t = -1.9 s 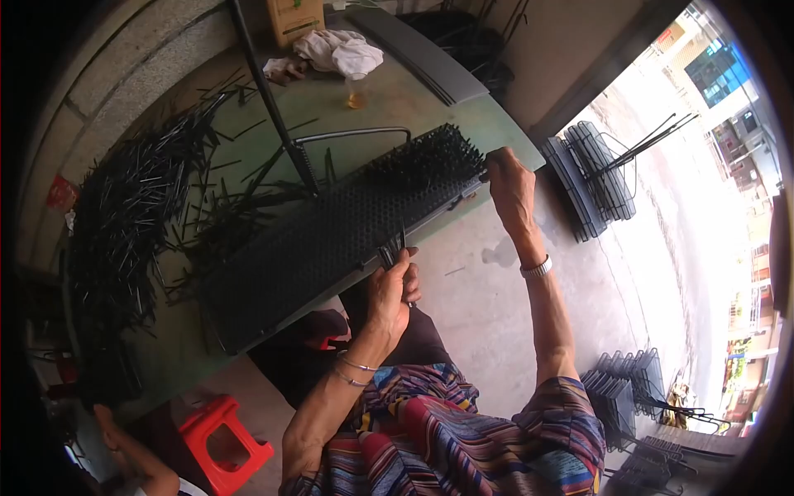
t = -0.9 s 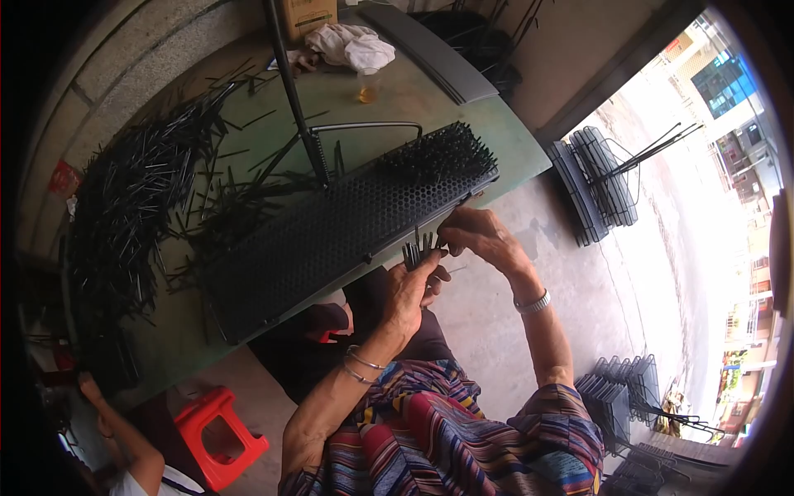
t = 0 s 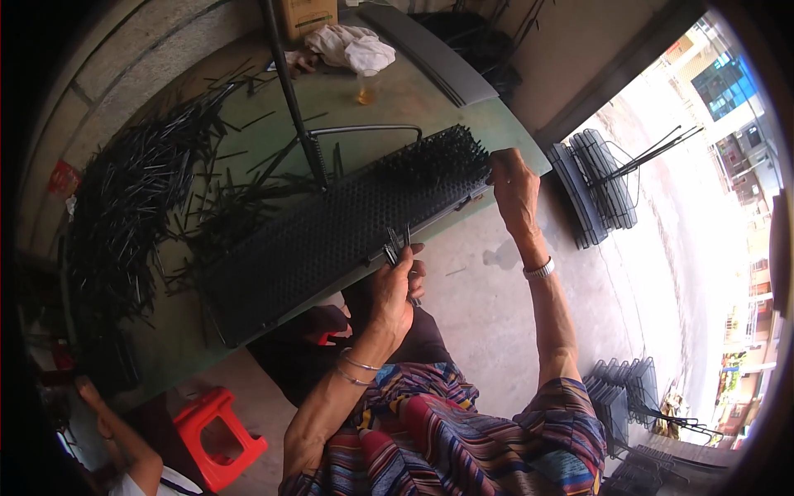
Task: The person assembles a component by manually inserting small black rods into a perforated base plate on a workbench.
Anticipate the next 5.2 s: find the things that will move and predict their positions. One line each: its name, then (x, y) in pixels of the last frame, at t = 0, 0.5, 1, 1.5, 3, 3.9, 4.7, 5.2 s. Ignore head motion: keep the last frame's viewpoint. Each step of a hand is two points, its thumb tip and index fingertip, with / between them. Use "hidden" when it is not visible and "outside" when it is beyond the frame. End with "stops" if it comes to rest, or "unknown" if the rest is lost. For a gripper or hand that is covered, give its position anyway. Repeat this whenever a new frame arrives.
small bundle of black rods: (399, 249) (411, 251) (416, 256) (389, 256) (406, 252) (387, 255) (410, 252) (412, 253)
left hand: (408, 248)/(421, 249) (425, 249)/(436, 251) (437, 251)/(444, 256) (397, 243)/(409, 243) (419, 246)/(429, 246) (401, 241)/(412, 242) (422, 247)/(436, 252) (425, 249)/(440, 252)
right hand: (497, 160)/(498, 158) (483, 169)/(482, 163) (445, 235)/(442, 235) (502, 170)/(500, 168) (477, 174)/(482, 162) (497, 168)/(494, 165) (469, 168)/(468, 161) (454, 188)/(457, 168)

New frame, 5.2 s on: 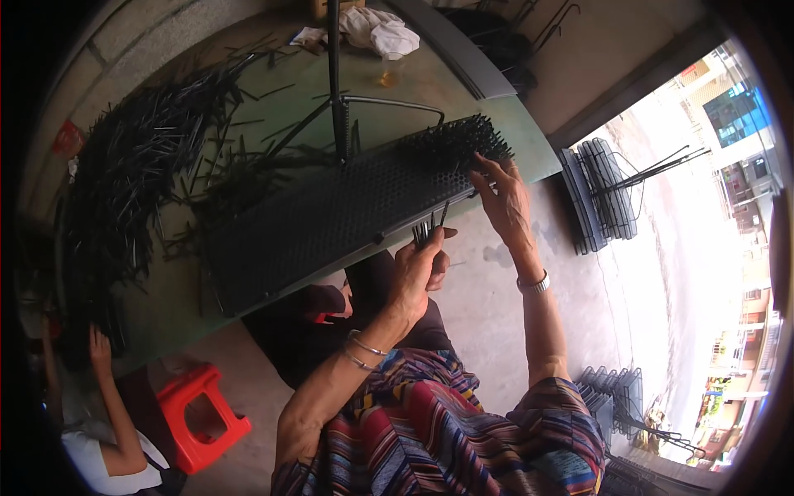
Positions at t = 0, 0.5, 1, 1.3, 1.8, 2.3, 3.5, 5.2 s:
small bundle of black rods: (427, 234) (434, 242) (437, 243) (435, 243) (411, 240) (406, 234) (419, 227) (418, 234)
left hand: (440, 231)/(454, 236) (450, 235)/(462, 244) (455, 234)/(465, 253) (451, 231)/(464, 257) (425, 230)/(439, 240) (418, 225)/(430, 236) (428, 232)/(440, 235) (428, 238)/(442, 242)
right hand: (473, 175)/(477, 156) (457, 220)/(448, 213) (458, 224)/(453, 229) (459, 226)/(453, 230) (508, 155)/(507, 152) (505, 156)/(503, 155) (483, 169)/(485, 150) (498, 162)/(494, 157)

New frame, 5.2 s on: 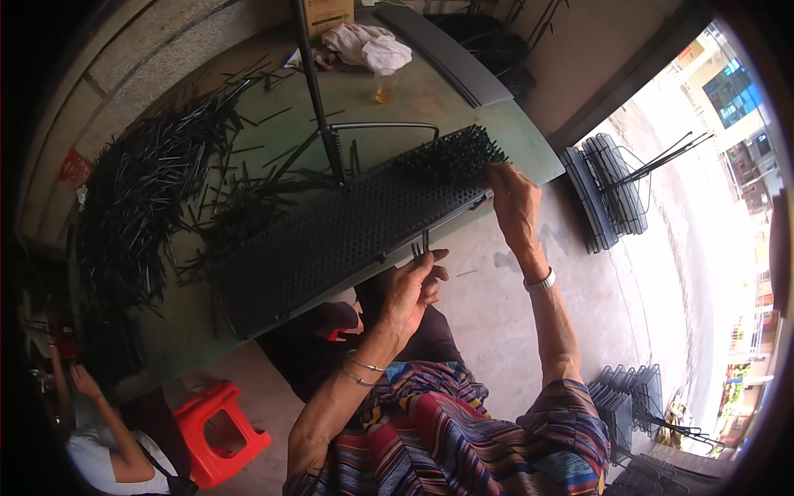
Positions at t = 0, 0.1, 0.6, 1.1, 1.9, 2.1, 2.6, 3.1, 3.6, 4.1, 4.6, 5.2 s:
small bundle of black rods: (421, 249) (421, 250) (432, 248) (434, 247) (433, 260) (432, 256) (435, 253) (441, 251) (453, 266) hidden hidden hidden
single black rod: hidden hidden hidden hidden hidden hidden hidden hidden (454, 262) (465, 244) (491, 177) hidden
left hand: (430, 253)/(445, 256) (429, 251)/(446, 255) (438, 251)/(457, 256) (437, 250)/(458, 255) (443, 259)/(458, 270) (440, 255)/(457, 266) (441, 256)/(461, 267) (447, 254)/(466, 265) (463, 266)/(478, 280) (456, 258)/(464, 269) (453, 277)/(465, 286) (205, 270)/(212, 267)
right hand: (495, 172)/(491, 167) (489, 172)/(485, 167) (475, 174)/(473, 165) (467, 195)/(470, 173) (489, 173)/(490, 168) (488, 174)/(490, 168) (482, 169)/(479, 162) (470, 182)/(467, 168) (462, 252)/(461, 253) (482, 227)/(478, 223) (497, 172)/(496, 168) (491, 178)/(488, 172)

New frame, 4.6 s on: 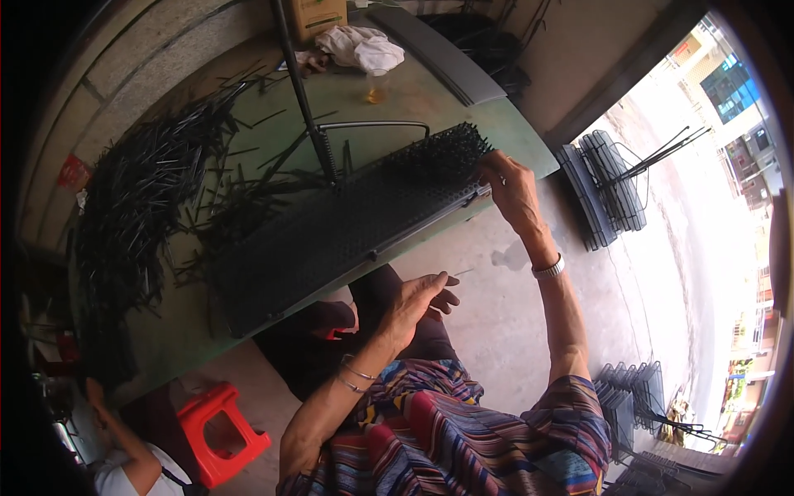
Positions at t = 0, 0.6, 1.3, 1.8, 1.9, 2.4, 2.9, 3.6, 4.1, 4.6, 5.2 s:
thick bundle of black rods: hidden hidden (267, 213) (241, 243) (235, 249) (240, 246) (229, 242) (183, 223) (200, 219) (176, 255) (168, 298)
left hand: (443, 274)/(456, 284) (200, 271)/(207, 268) (274, 240)/(266, 192) (241, 266)/(235, 227) (235, 288)/(227, 236) (231, 272)/(232, 230) (230, 260)/(224, 241) (196, 220)/(187, 217) (215, 206)/(201, 211) (174, 238)/(184, 243) (165, 287)/(173, 293)
right hand: (486, 169)/(484, 165) (481, 175)/(477, 169) (477, 209)/(470, 202) (440, 236)/(429, 229) (435, 237)/(424, 230) (414, 241)/(402, 235) (335, 248)/(318, 245) (150, 207)/(161, 191) (170, 198)/(180, 213) (140, 194)/(151, 206) (217, 280)/(203, 260)

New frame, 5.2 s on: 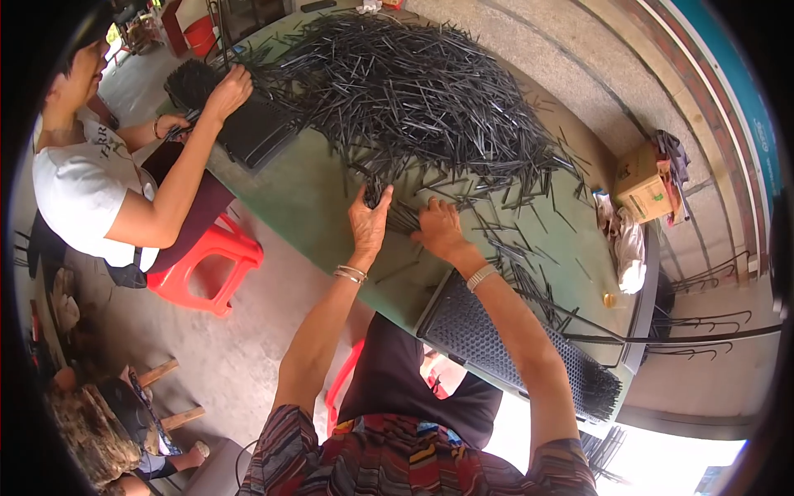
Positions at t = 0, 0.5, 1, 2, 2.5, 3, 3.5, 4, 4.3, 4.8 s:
thick bundle of black rods: (375, 193) (379, 224) (406, 216) (385, 198) (375, 202) (385, 216) (400, 241) (490, 387) (506, 398) (533, 410)
left hand: (388, 187)/(383, 197) (382, 193)/(385, 207) (405, 187)/(415, 196) (390, 177)/(391, 175) (393, 198)/(387, 201) (399, 216)/(391, 207) (413, 204)/(415, 211) (509, 361)/(512, 365) (518, 396)/(514, 398) (543, 415)/(540, 413)
right hand: (412, 239)/(423, 213) (425, 226)/(428, 217) (415, 205)/(415, 200) (430, 195)/(428, 195) (418, 263)/(410, 256) (456, 280)/(459, 231) (538, 375)/(560, 348) (601, 435)/(603, 437) (601, 417)/(603, 419) (601, 410)/(602, 412)

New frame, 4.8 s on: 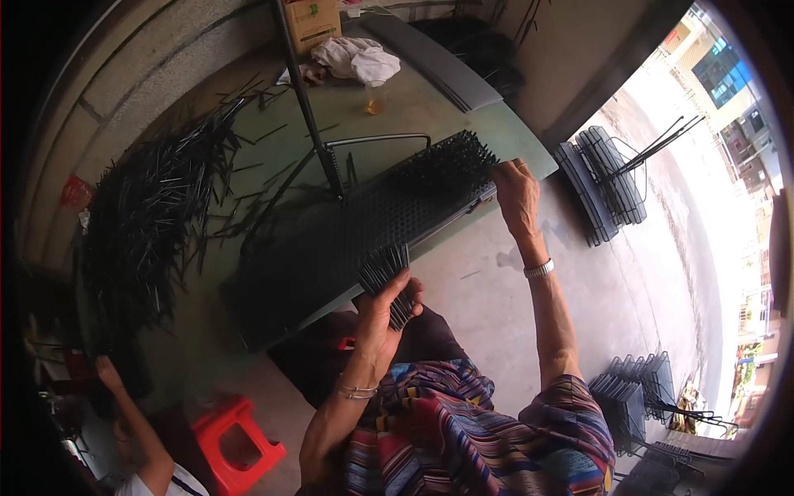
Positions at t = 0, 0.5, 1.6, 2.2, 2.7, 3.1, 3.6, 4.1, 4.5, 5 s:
thick bundle of black rods: (388, 281) (398, 278) (379, 273) (377, 276) (373, 273) (375, 270) stops
left hand: (403, 272)/(405, 272) (418, 270)/(419, 268) (391, 256)/(400, 252) (390, 256)/(398, 257) (386, 254)/(393, 253) (388, 255)/(395, 254) (398, 254)/(400, 251) (386, 253)/(395, 249) (391, 254)/(400, 252) (395, 255)/(400, 255)
right hand: (493, 171)/(497, 170) (454, 224)/(449, 220) (428, 165)/(427, 158) (398, 162)/(401, 158) (401, 164)/(403, 157) (397, 170)/(402, 161) (407, 235)/(404, 233) (427, 162)/(428, 158) (424, 167)/(423, 164) (410, 171)/(404, 160)

